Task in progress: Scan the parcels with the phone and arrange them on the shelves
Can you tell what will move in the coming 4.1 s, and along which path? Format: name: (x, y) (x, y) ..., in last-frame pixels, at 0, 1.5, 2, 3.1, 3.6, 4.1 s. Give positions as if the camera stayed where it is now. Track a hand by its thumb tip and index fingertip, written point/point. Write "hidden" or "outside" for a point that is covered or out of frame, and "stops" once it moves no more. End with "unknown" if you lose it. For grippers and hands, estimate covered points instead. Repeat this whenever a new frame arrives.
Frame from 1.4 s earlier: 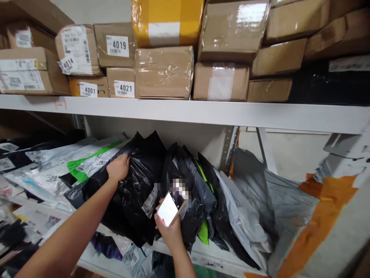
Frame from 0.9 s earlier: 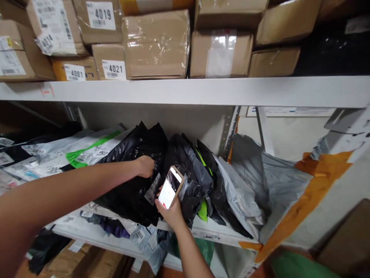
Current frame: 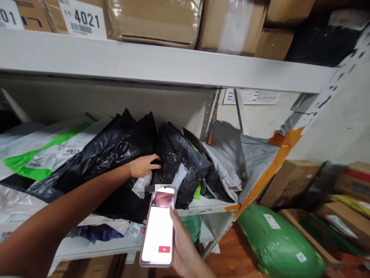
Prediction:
smartphone: (159, 225) (139, 205) (140, 206) (143, 205) (146, 208) (144, 223)
large black plastic parcel: (121, 161) (138, 150) (136, 150) (132, 153) (132, 153) (136, 150)
left hand: (149, 168)/(160, 168) (148, 161)/(161, 162) (150, 161)/(161, 162) (151, 161)/(161, 162) (151, 162)/(161, 163) (145, 161)/(162, 162)
right hand: (170, 206)/(154, 210) (154, 202)/(144, 192) (157, 200)/(145, 190) (133, 230)/(146, 197) (143, 229)/(150, 196) (154, 222)/(139, 214)

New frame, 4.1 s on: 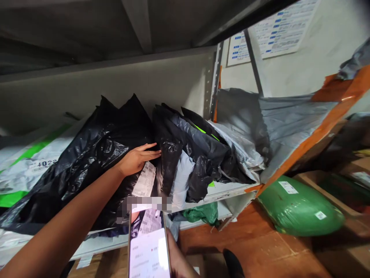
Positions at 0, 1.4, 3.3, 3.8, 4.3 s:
smartphone: (149, 244) (172, 252) (158, 224) (170, 240) (200, 254)
large black plastic parcel: (116, 151) (56, 207) stops
glossy black parcel with label: (168, 154) (128, 182) hidden hidden (126, 170)
pale blue-white parcel: (182, 179) (182, 179) (182, 179) (182, 179) (158, 150)
left hand: (141, 158)/(161, 156) (152, 136)/(153, 130) unknown
right hand: (160, 245)/(143, 228) outside/(163, 222) (180, 210)/(157, 189) outside/(162, 203) (239, 275)/(181, 215)

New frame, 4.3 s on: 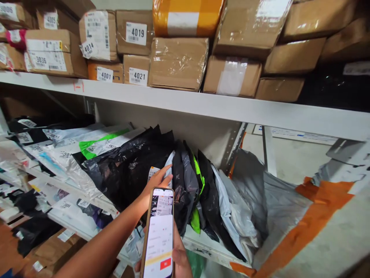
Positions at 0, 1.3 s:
smartphone: (159, 234) (173, 228)
pale blue-white parcel: (168, 168) (159, 182)
left hand: (168, 179)/(171, 168) (181, 178)/(179, 178)
right hand: (172, 250)/(160, 212) (181, 234)/(173, 212)

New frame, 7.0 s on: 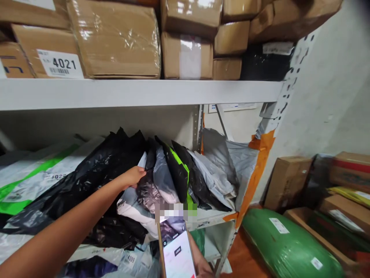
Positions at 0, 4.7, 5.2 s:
smartphone: (177, 249) (209, 210) (211, 235)
crinkled black parcel: (149, 189) (166, 220) (166, 220)
dark gray parcel: (164, 176) (156, 182) (159, 195)
left hand: (142, 171)/(143, 177) (174, 179)/(172, 174) (172, 176)/(171, 175)
right hand: outside/(169, 238) (204, 203)/(190, 206) (228, 249)/(201, 222)

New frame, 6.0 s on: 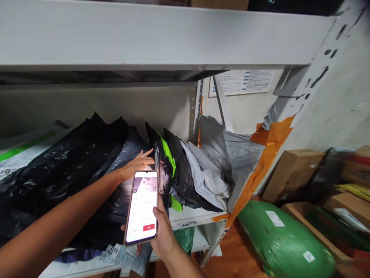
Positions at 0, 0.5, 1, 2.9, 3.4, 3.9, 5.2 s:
smartphone: (142, 207) (144, 205) (145, 204) (173, 232) (172, 238) (155, 205) (153, 209)
flat black parcel: (161, 166) (161, 166) (161, 166) (140, 172) hidden hidden (134, 171)
left hand: (147, 168)/(155, 168) (150, 166)/(157, 166) (151, 166)/(157, 166) (136, 174)/(140, 175) unknown
right hand: (151, 208)/(151, 189) (155, 201)/(153, 188) (155, 202)/(152, 189) (165, 225)/(150, 204) (178, 210)/(168, 209) (165, 205)/(158, 189) (160, 240)/(155, 191)

